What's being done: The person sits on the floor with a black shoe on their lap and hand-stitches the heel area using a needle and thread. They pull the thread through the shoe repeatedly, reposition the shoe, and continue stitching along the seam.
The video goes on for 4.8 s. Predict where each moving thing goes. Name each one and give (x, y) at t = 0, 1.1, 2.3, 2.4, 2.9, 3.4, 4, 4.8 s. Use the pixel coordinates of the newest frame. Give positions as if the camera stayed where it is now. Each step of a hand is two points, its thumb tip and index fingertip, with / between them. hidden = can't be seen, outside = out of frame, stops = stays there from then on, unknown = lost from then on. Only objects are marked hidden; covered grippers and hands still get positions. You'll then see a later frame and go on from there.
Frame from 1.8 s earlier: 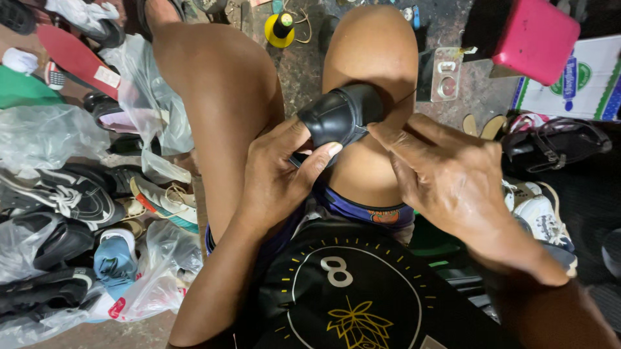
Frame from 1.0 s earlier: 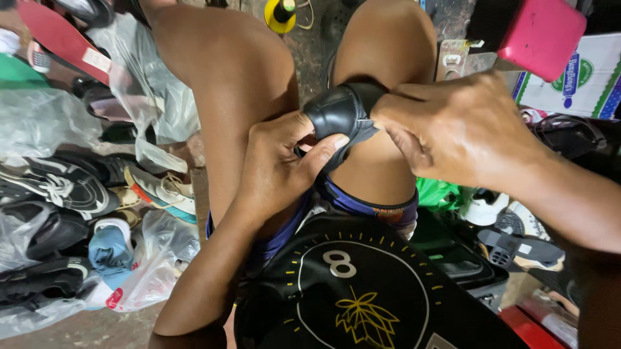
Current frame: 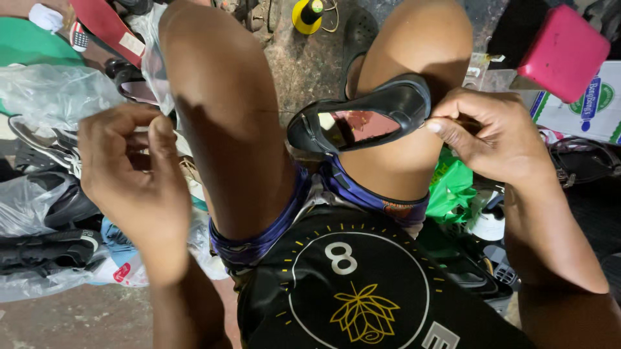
black leather shoe: (359, 116) (373, 113) (362, 112) (360, 109) (365, 109) (363, 107) (361, 108) (359, 100)
stitching awl with wooden handle: (429, 124) (425, 130) (395, 134) (393, 132) (401, 127) (409, 123) (428, 138) hidden
black thread: (247, 112) hidden (445, 105) (440, 106) (418, 113) (398, 119) (402, 121) (389, 143)
left hand: (172, 125)/(177, 133) (320, 136)/(331, 146) (347, 139)/(354, 140) (344, 138)/(348, 143) (341, 140)/(337, 153) (339, 133)/(339, 144) (334, 140)/(319, 123) (378, 143)/(381, 132)
right hand: (431, 125)/(436, 125) (431, 133)/(429, 133) (404, 140)/(401, 135) (402, 137)/(399, 132) (390, 135)/(414, 129) (389, 131)/(427, 122) (418, 136)/(450, 138) (384, 165)/(420, 149)

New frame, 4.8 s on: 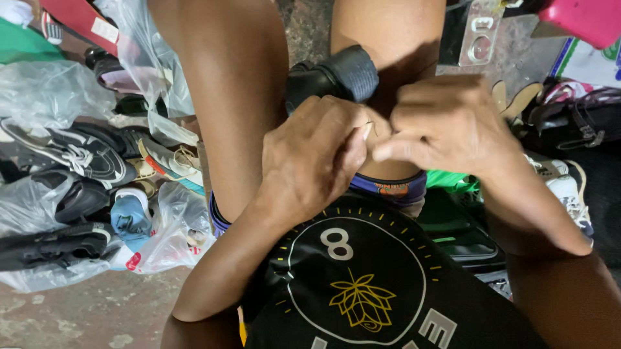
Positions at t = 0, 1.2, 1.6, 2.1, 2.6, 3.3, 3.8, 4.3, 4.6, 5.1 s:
black leather shoe: (332, 80) (327, 84) (339, 84) (335, 80) (365, 80) (356, 82) (354, 79) (370, 74) (367, 68) (354, 77)
stitching awl with wooden handle: hidden hidden hidden (407, 107) (441, 100) (432, 104) (437, 97) (438, 102) (476, 108) (402, 89)
black thread: (374, 124) (370, 104) (355, 131) (407, 99) (324, 106) (234, 113) (228, 112) stops
left hand: (358, 127)/(358, 115) (376, 157)/(337, 60) (370, 157)/(334, 62) (298, 121)/(305, 100) (359, 111)/(345, 105) (163, 109)/(154, 153) (315, 131)/(327, 102) (362, 97)/(339, 101) (340, 77)/(307, 101) (323, 97)/(340, 82)
right hand: (370, 147)/(412, 126) (555, 25)/(555, 15) (412, 120)/(407, 94) (372, 136)/(384, 65) (384, 113)/(416, 53) (377, 113)/(412, 58) (378, 113)/(411, 56) (385, 123)/(423, 43) (412, 140)/(469, 23) (368, 104)/(403, 54)

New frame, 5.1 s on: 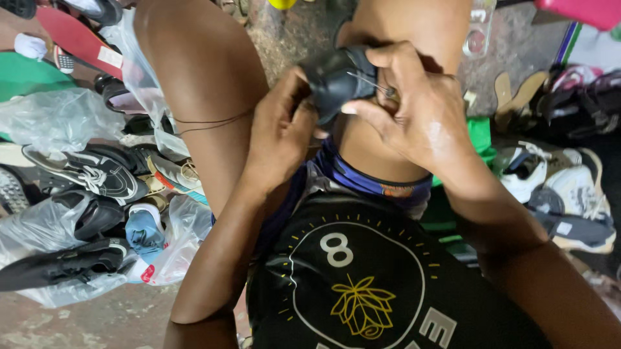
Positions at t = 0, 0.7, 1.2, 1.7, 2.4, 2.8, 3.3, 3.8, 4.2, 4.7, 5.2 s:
black leather shoe: (340, 82) (337, 83) (329, 80) (329, 73) (326, 79) (325, 76) (323, 78) (312, 79) (318, 87) (326, 90) (334, 91)
stitching awl with wooden handle: (386, 91) (417, 117) (444, 88) (471, 59) (377, 97) (362, 96) (359, 102) (367, 99) (374, 97) (402, 89) (409, 95)
black thread: (215, 123) (208, 119) (206, 118) (206, 121) (206, 121) (206, 121) (206, 121) (206, 121) (236, 117) hidden hidden
left hand: (310, 105)/(324, 89) (328, 106)/(314, 110) (317, 113)/(297, 119) (311, 82)/(320, 70) (311, 79)/(321, 66) (318, 85)/(318, 69) (317, 85)/(296, 62) (315, 83)/(291, 59) (215, 156)/(223, 150) (267, 165)/(236, 130) (242, 167)/(246, 172)
right hand: (354, 107)/(383, 57) (431, 85)/(422, 101) (393, 77)/(402, 103) (473, 48)/(441, 49) (384, 103)/(369, 83) (395, 111)/(372, 95) (389, 105)/(363, 96) (356, 93)/(358, 87) (374, 100)/(375, 93) (404, 90)/(403, 86) (409, 96)/(412, 92)

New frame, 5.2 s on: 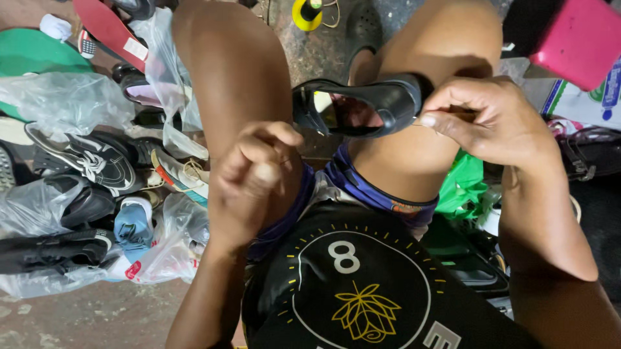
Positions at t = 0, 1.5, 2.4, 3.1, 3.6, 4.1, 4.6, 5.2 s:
black leather shoe: (359, 106) (355, 102) (352, 98) (347, 91) (347, 91) (335, 92) (339, 96) (347, 96)
stitching awl with wooden handle: (427, 118) (387, 123) (452, 102) (424, 119) hidden hidden hidden hidden
black thread: hidden hidden (398, 113) (399, 115) (385, 128) (370, 143) (387, 111) (441, 81)
left hand: (278, 160)/(278, 166) (341, 133)/(347, 121) (331, 123)/(344, 115) (382, 147)/(381, 124) (345, 125)/(341, 117) (371, 156)/(367, 79) (381, 161)/(353, 69) (354, 146)/(334, 93)
right hand: (428, 119)/(430, 116) (400, 127)/(413, 121) (428, 113)/(469, 106) (412, 131)/(448, 130) (378, 156)/(394, 125) (397, 155)/(397, 145) (521, 49)/(519, 35) (407, 135)/(397, 110)

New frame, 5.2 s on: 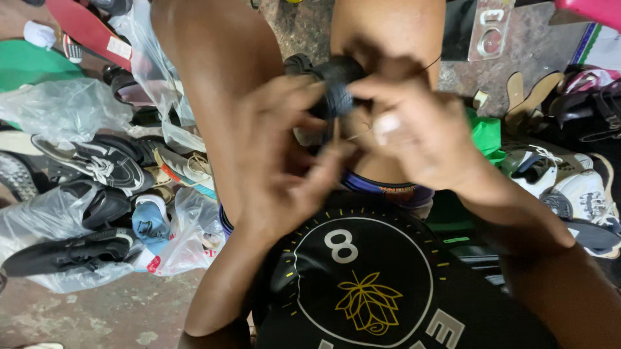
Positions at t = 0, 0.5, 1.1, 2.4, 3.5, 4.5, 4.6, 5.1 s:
black leather shoe: (328, 87) (323, 87) (358, 79) (356, 73) (343, 80) (345, 83) (340, 82) (330, 88)
stitching awl with wooden handle: hidden (397, 104) (449, 110) (456, 106) (422, 106) (478, 107) (475, 107) (459, 110)
black thread: (427, 66) (428, 69) hidden (319, 109) (211, 146) (407, 111) (404, 111) (441, 71)
left hand: (337, 145)/(305, 92) (321, 108)/(298, 104) (356, 113)/(351, 101) (231, 131)/(202, 161) (344, 115)/(318, 117) (329, 114)/(346, 91) (340, 108)/(356, 88) (327, 130)/(331, 118)
right hand: (397, 124)/(386, 96) (358, 137)/(364, 67) (396, 117)/(423, 65) (403, 106)/(431, 62) (369, 121)/(389, 63) (441, 105)/(449, 116) (479, 98)/(464, 115) (418, 126)/(422, 143)

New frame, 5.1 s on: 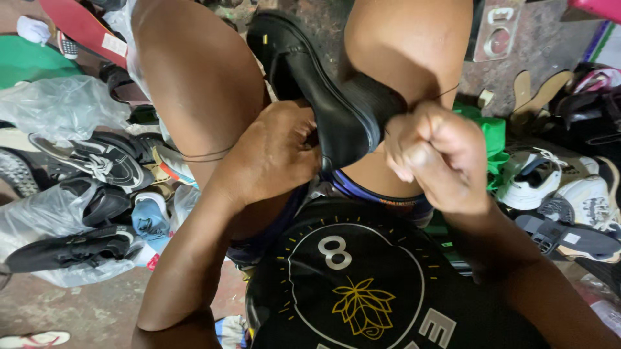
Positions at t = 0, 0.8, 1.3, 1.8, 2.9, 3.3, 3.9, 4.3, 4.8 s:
black leather shoe: (328, 99) (325, 94) (342, 96) (338, 99) (326, 91) (323, 92) (334, 91) (345, 88) (342, 89)
stitching awl with wooden handle: (459, 130) (432, 133) (421, 117) (398, 133) (369, 132) (362, 127) (423, 121) (434, 120) (425, 122)
black thread: (441, 94) (456, 96) (195, 167) (195, 167) (195, 167) (195, 167) (241, 166) (188, 190) (158, 207)
left hand: (323, 143)/(328, 131) (317, 152)/(343, 120) (313, 78)/(311, 111) (318, 90)/(316, 118) (329, 109)/(333, 90) (325, 107)/(330, 79) (197, 189)/(197, 168) (290, 187)/(272, 158) (245, 171)/(257, 181)
right hand: (416, 150)/(420, 163) (459, 110)/(431, 130) (432, 127)/(425, 108) (397, 134)/(385, 117) (392, 140)/(380, 130) (381, 128)/(382, 128) (423, 124)/(425, 119) (435, 123)/(439, 117) (428, 126)/(431, 122)

